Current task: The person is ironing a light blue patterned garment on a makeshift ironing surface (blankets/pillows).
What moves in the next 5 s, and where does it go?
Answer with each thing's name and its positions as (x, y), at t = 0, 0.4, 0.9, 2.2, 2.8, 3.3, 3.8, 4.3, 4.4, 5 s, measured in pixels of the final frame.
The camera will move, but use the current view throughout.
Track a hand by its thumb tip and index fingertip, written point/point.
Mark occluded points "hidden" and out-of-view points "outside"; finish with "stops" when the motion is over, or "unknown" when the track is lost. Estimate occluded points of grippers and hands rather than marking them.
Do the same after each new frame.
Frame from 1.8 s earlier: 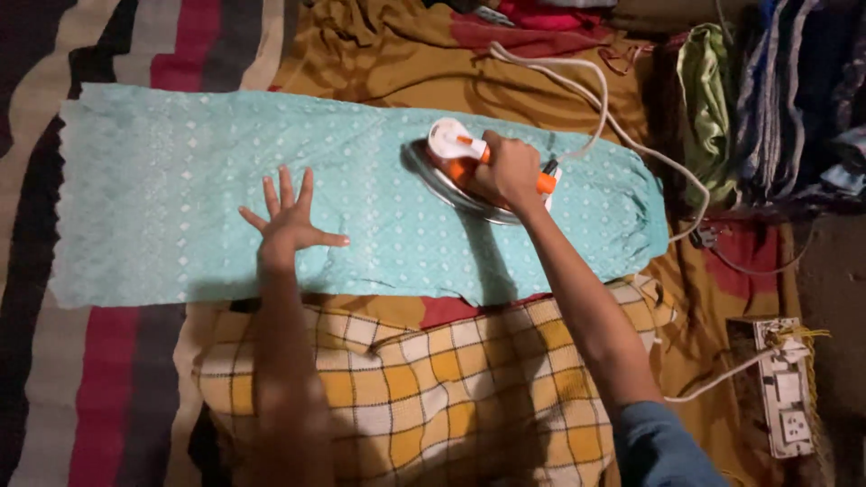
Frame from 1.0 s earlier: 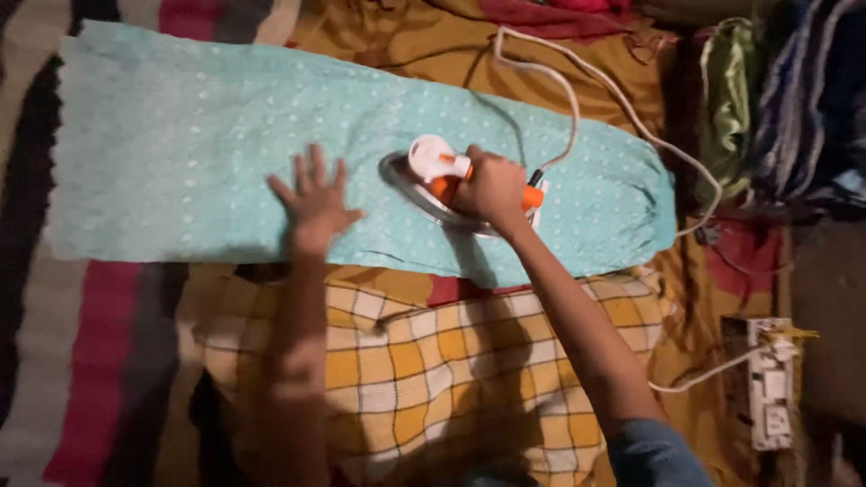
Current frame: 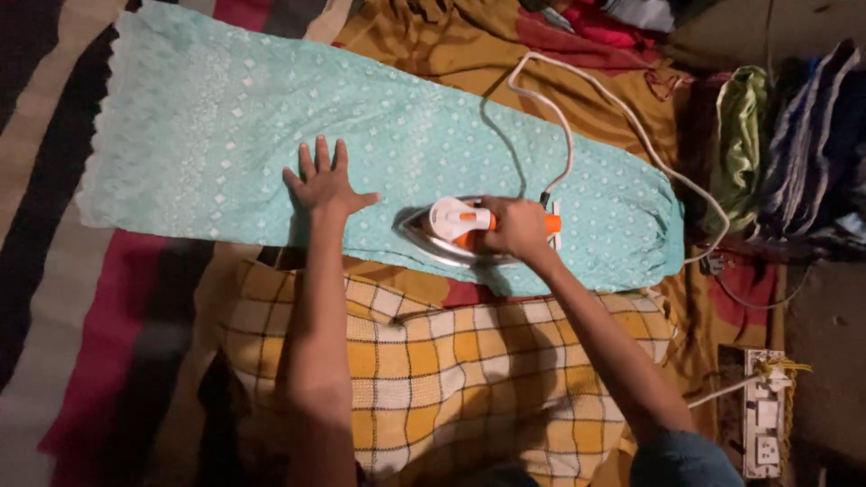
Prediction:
orange and white iron: (480, 230) (481, 160) (475, 157) (466, 158) (467, 224) (461, 127) (454, 146) (446, 228) (443, 215) (429, 113)
left hand: (379, 197)/(340, 142) (378, 229)/(338, 140) (372, 229)/(330, 137) (370, 241)/(331, 150) (368, 244)/(335, 149) (360, 242)/(324, 146) (360, 242)/(326, 144) (358, 235)/(320, 140) (354, 237)/(316, 141) (347, 238)/(312, 143)
right hand: (478, 232)/(480, 212) (475, 142)/(490, 137) (469, 154)/(476, 136) (462, 146)/(469, 136) (468, 221)/(468, 203) (460, 116)/(459, 97) (448, 136)/(458, 124) (446, 228)/(448, 208) (440, 211)/(445, 193) (421, 92)/(436, 86)

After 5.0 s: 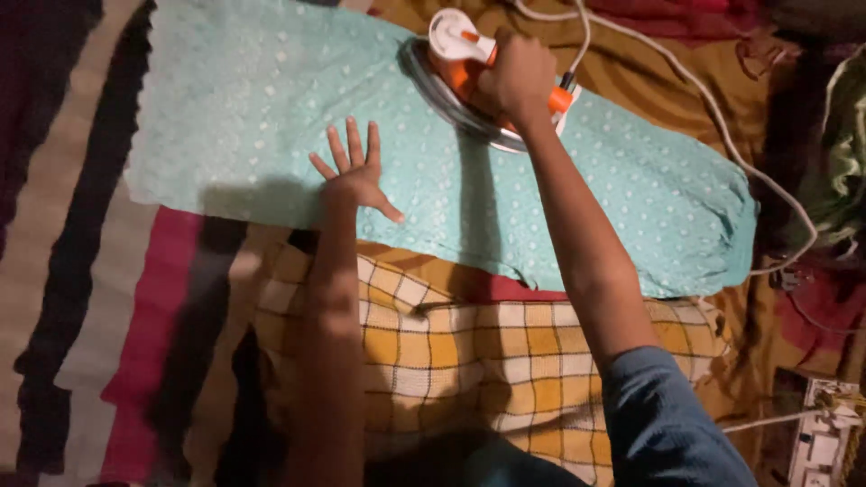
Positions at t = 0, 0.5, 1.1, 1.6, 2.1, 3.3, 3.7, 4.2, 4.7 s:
orange and white iron: (490, 85) (494, 210) (489, 128) (470, 98) (471, 199) (474, 145) (484, 176) (449, 99) (449, 131)
left hand: (398, 220)/(366, 120) (381, 209)/(361, 142) (376, 231)/(363, 140) (372, 210)/(353, 137) (365, 194)/(349, 133) (288, 113)/(264, 76) (291, 109)/(242, 85) (329, 137)/(287, 100) (301, 114)/(279, 82)
right hand: (482, 62)/(499, 53) (495, 206)/(490, 184) (487, 109)/(496, 101) (462, 81)/(472, 70) (473, 184)/(478, 171) (465, 131)/(470, 119) (485, 158)/(487, 146) (439, 80)/(451, 68) (444, 118)/(450, 106)

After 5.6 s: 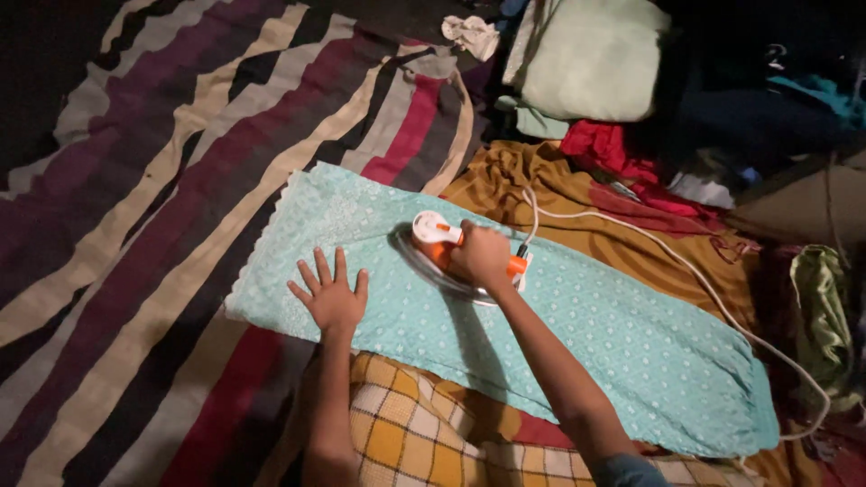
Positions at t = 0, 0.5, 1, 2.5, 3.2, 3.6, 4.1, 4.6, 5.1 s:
orange and white iron: (461, 258) (468, 300) (470, 308) (413, 285) (386, 233) (407, 304) (376, 254) (350, 237) (330, 281)
left hand: (363, 272)/(337, 247) (358, 268)/(341, 247) (354, 263)/(334, 243) (293, 277)/(266, 264) (301, 276)/(279, 263) (294, 285)/(281, 270) (289, 286)/(267, 273) (278, 298)/(250, 288) (305, 333)/(226, 315)
right hand: (458, 247)/(464, 233) (460, 306)/(453, 278) (461, 314)/(460, 296) (416, 284)/(406, 266) (385, 223)/(390, 213) (395, 316)/(414, 296) (374, 247)/(373, 234) (340, 228)/(347, 209) (322, 277)/(326, 253)

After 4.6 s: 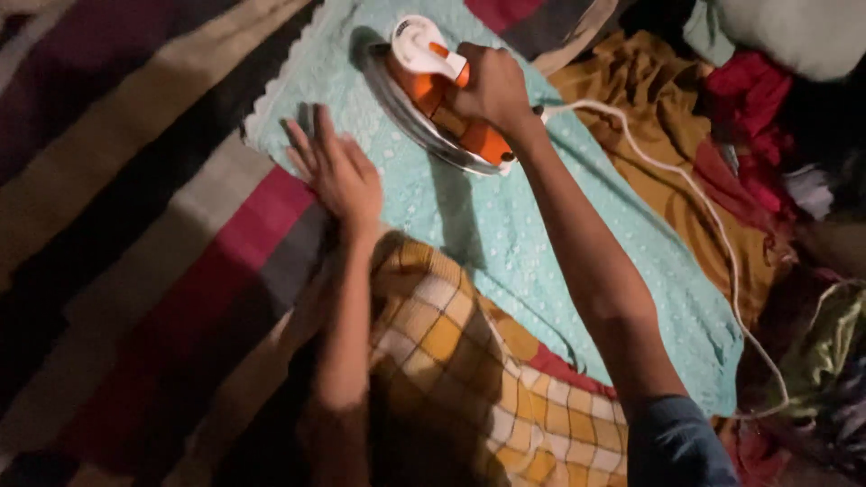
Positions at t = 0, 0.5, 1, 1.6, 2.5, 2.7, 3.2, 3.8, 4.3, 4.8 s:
orange and white iron: (447, 99) (407, 142) (462, 57) (524, 223) (547, 206) (538, 258) (587, 205) (565, 246) (604, 295) (627, 232)
left hand: (341, 133)/(312, 104) (355, 187)/(271, 123) (344, 166)/(274, 116) (342, 165)/(288, 118) (342, 161)/(289, 117) (347, 152)/(296, 112) (481, 194)/(493, 148) (469, 201)/(482, 157) (465, 193)/(477, 146) (522, 228)/(525, 177)
right hand: (442, 81)/(459, 60) (400, 133)/(415, 106) (471, 18)/(488, 16) (527, 220)/(536, 200) (541, 211)/(548, 177) (544, 259)/(548, 232) (593, 195)/(603, 183) (566, 248)/(577, 233) (605, 284)/(617, 275) (627, 215)/(642, 211)

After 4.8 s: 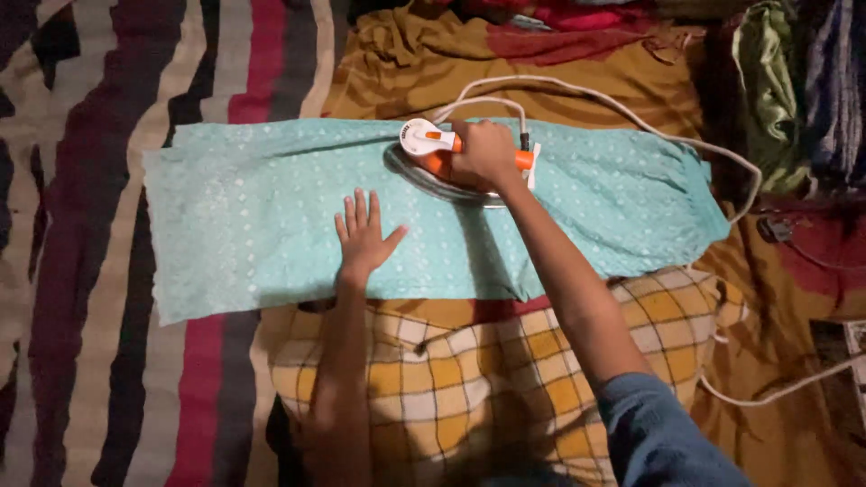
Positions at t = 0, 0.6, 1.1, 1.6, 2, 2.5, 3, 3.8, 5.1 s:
orange and white iron: (460, 161) (536, 260) (518, 160) (518, 149) (603, 224) (609, 136) (598, 183) outside (514, 60)
left hand: (401, 227)/(365, 191) (400, 223)/(361, 192) (396, 215)/(349, 199) (392, 208)/(341, 195) (387, 208)/(335, 196) (379, 219)/(330, 207) (380, 210)/(329, 198) (384, 193)/(335, 176) (399, 190)/(349, 161)
right hand: (444, 151)/(455, 135) (523, 270)/(513, 241) (514, 158)/(519, 138) (522, 143)/(526, 127) (602, 228)/(600, 201) (604, 124)/(612, 105) (596, 178)/(595, 160) outside (562, 127)/(567, 111)

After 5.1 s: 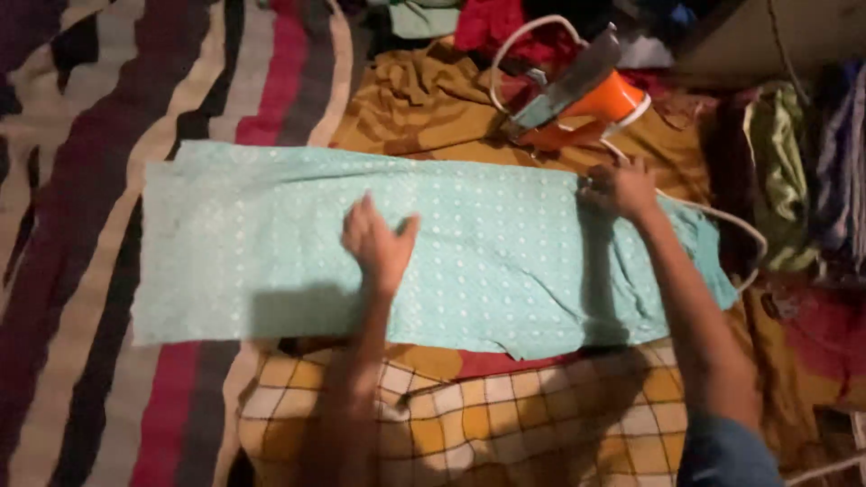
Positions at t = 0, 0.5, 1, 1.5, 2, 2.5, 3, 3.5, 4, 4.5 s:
light blue patterned garment: (430, 254) (442, 240) (433, 272) (426, 285) (408, 267) (398, 261) (392, 268) (417, 264) (399, 270) (417, 209)
left hand: (420, 227)/(376, 193) (431, 194)/(434, 182) (335, 252)/(342, 235) (246, 302)/(243, 298) (228, 290)/(220, 287) (181, 314)/(177, 305) (230, 296)/(197, 274) (288, 306)/(263, 281) (272, 312)/(233, 282) (460, 225)/(432, 186)
right hand: (586, 185)/(592, 170) (645, 219)/(649, 210) (700, 312)/(697, 295) (763, 300)/(759, 287) (705, 337)/(691, 316) (675, 362)/(678, 323) (568, 293)/(584, 254) (589, 297)/(623, 280) (620, 305)/(659, 296) (589, 169)/(647, 150)

